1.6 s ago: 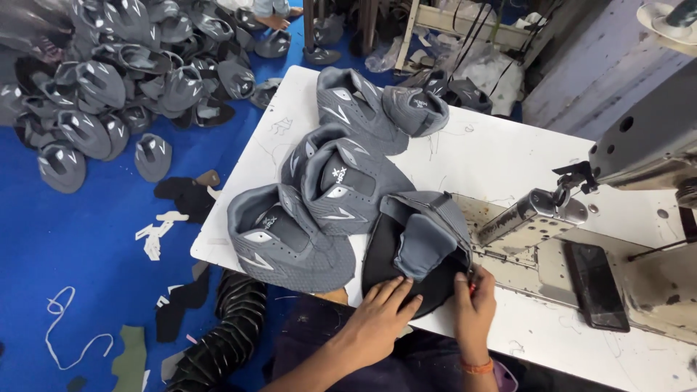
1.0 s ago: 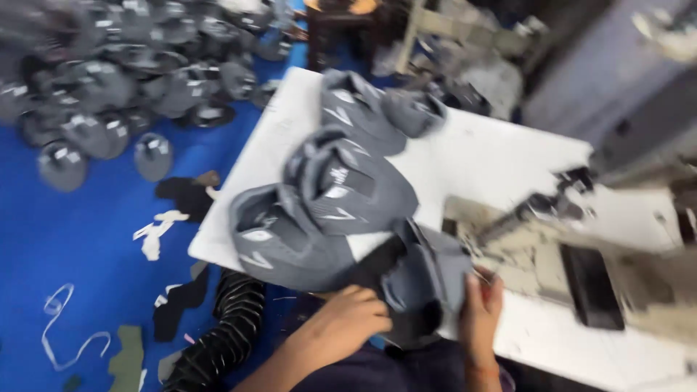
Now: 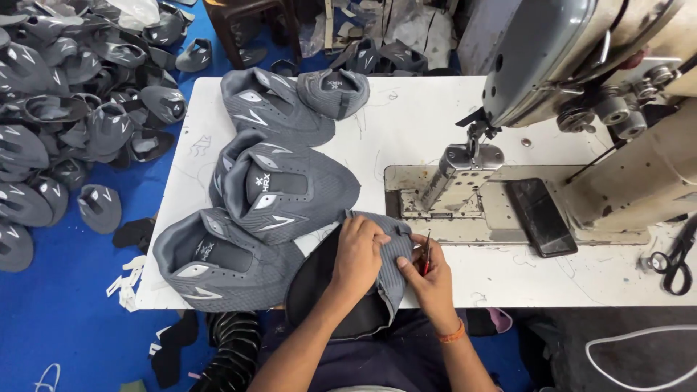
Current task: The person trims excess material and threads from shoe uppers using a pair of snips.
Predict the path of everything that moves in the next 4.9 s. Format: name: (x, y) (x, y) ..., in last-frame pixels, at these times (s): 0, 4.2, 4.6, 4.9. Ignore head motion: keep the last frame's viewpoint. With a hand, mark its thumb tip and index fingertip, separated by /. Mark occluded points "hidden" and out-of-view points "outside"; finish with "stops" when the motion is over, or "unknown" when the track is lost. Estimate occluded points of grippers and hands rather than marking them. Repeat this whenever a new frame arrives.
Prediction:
red-handled thread snips: (427, 257) hidden (395, 263) (384, 256)
gray shoe upper: (225, 262) (304, 276) (292, 276) (300, 277)
left hand: (384, 236)/(380, 237) (329, 299)/(330, 291) (305, 285)/(317, 266) (306, 272)/(311, 260)

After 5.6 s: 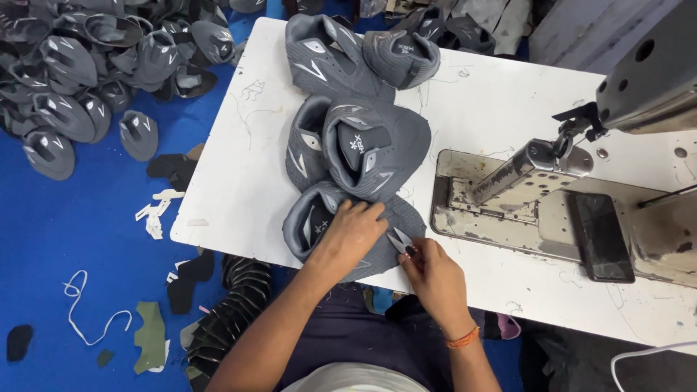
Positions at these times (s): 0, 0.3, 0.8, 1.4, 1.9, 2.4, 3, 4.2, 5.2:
red-handled thread snips: (405, 245) (388, 250) (383, 252) (381, 253) (384, 236) (372, 217) (376, 229) (532, 308) (429, 267)
gray shoe upper: (354, 233) (351, 234) (352, 233) (352, 232) (348, 223) (347, 222) (351, 231) (451, 262) (429, 234)
left hand: (374, 230)/(377, 229) (374, 226)/(385, 218) (372, 229)/(376, 232) (376, 231)/(381, 231) (360, 198)/(369, 193) (356, 199)/(365, 192) (345, 172)/(349, 173) (412, 280)/(425, 240) (395, 253)/(400, 238)
right hand: (401, 257)/(414, 242) (384, 260)/(399, 253) (382, 261)/(394, 254) (381, 260)/(393, 256) (383, 249)/(396, 242) (371, 226)/(385, 225) (372, 237)/(389, 233) (485, 303)/(502, 261) (421, 273)/(444, 258)

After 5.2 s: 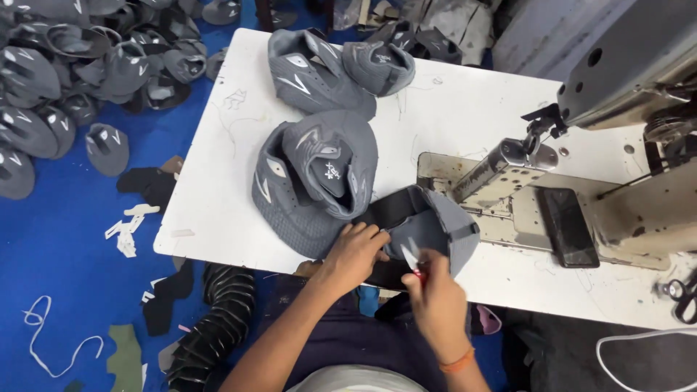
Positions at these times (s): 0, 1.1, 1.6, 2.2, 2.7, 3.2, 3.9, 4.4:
red-handled thread snips: (415, 266) (403, 260) (395, 252) (396, 255) (393, 257) (399, 261) (420, 256) (477, 290)
gray shoe upper: (414, 234) (414, 240) (411, 236) (406, 247) (406, 247) (406, 247) (406, 247) (418, 247)
left hand: (382, 254)/(386, 240) (381, 231)/(380, 231) (380, 232)/(375, 232) (374, 231)/(371, 229) (379, 191)/(383, 188) (326, 167)/(322, 162) (339, 281)/(334, 273) (362, 253)/(362, 243)
right hand: (408, 272)/(429, 256) (403, 271)/(416, 266) (394, 262)/(411, 257) (398, 264)/(410, 258) (395, 270)/(410, 260) (398, 272)/(412, 263) (410, 266)/(429, 255) (453, 271)/(476, 269)

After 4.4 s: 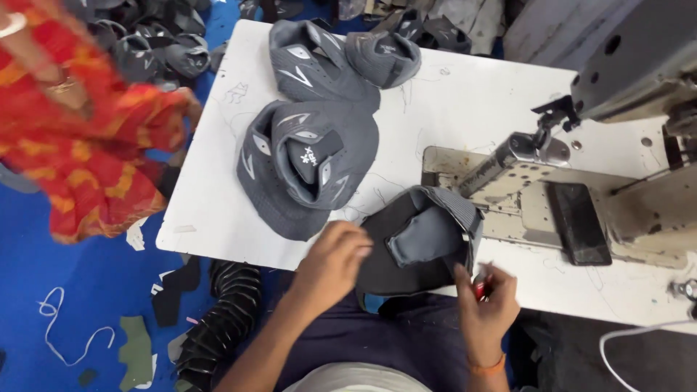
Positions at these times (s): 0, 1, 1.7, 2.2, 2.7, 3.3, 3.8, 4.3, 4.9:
red-handled thread snips: (481, 287) (492, 256) (514, 253) (504, 281) (457, 295) (448, 288) (449, 280) (497, 285) (509, 306)
gray shoe upper: (419, 244) (417, 249) (424, 244) (410, 241) (408, 239) (405, 239) (408, 241) stops
left hand: (363, 249)/(363, 239) (351, 279)/(371, 277) (471, 310)/(473, 288) (444, 277)/(445, 273) (435, 266)/(433, 265) (434, 270)/(434, 272) (432, 281)/(434, 284) (413, 249)/(410, 247) (451, 290)/(469, 265)
right hand: (457, 268)/(481, 266) (465, 256)/(478, 247) (497, 255)/(488, 248) (485, 279)/(480, 274) (447, 304)/(465, 296) (445, 296)/(455, 292) (445, 287)/(458, 279) (472, 274)/(483, 269) (485, 295)/(484, 302)

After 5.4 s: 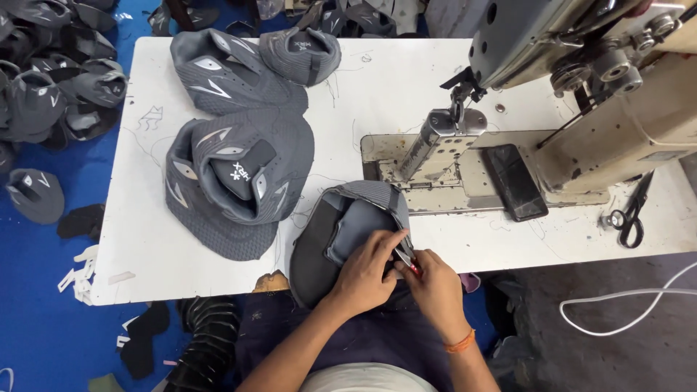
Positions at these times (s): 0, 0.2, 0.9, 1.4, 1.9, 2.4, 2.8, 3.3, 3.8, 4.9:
red-handled thread snips: (409, 259) (417, 266) (423, 295) (405, 294) (378, 267) (433, 244) (433, 249) (441, 235) (465, 248) hidden
gray shoe upper: (348, 240) (346, 239) (347, 237) (356, 239) (352, 236) (372, 215) (384, 251) (365, 230) (380, 219) hidden
left hand: (393, 271)/(404, 230) (392, 272)/(399, 234) (417, 260)/(396, 244) (356, 231)/(357, 247) (350, 227)/(357, 238) (353, 279)/(362, 251) (382, 321)/(382, 264) (315, 294)/(328, 264) (318, 275)/(307, 218) (227, 224)/(209, 205)
right hand: (401, 265)/(412, 260) (413, 267)/(418, 267) (431, 292)/(419, 296) (397, 304)/(405, 289) (380, 282)/(387, 268) (440, 256)/(420, 243) (406, 266)/(411, 239) (430, 243)/(423, 230) (439, 248)/(442, 241) unknown

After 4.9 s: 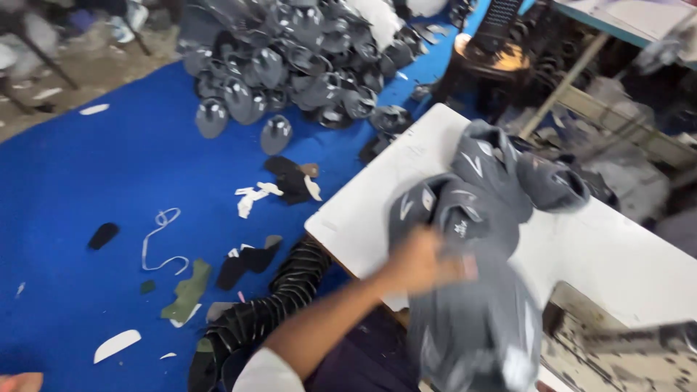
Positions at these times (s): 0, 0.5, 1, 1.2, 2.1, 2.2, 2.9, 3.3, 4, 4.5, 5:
red-handled thread snips: hidden hidden (565, 389) outside (465, 382) (472, 377) outside outside outside stops
gray shoe upper: (475, 223) (483, 232) (515, 300) (520, 334) (448, 310) (444, 305) (441, 279) (390, 244) stops
gray shoe upper: (416, 212) (416, 212) (416, 212) (416, 212) (440, 226) (441, 223) (490, 196) stops
small folded gray shoe upper: (552, 183) (552, 183) (552, 183) (552, 183) (552, 183) (552, 183) (552, 183) (552, 183) (569, 208) hidden hidden
left hand: (464, 259)/(451, 237) (458, 263)/(458, 235) (462, 326)/(479, 315) (500, 390)/(515, 370) (399, 274)/(420, 247) (391, 262)/(404, 233) (436, 336)/(456, 309) (518, 271)/(526, 254) (583, 203)/(580, 194) (565, 225)/(564, 206) (547, 234)/(546, 230)

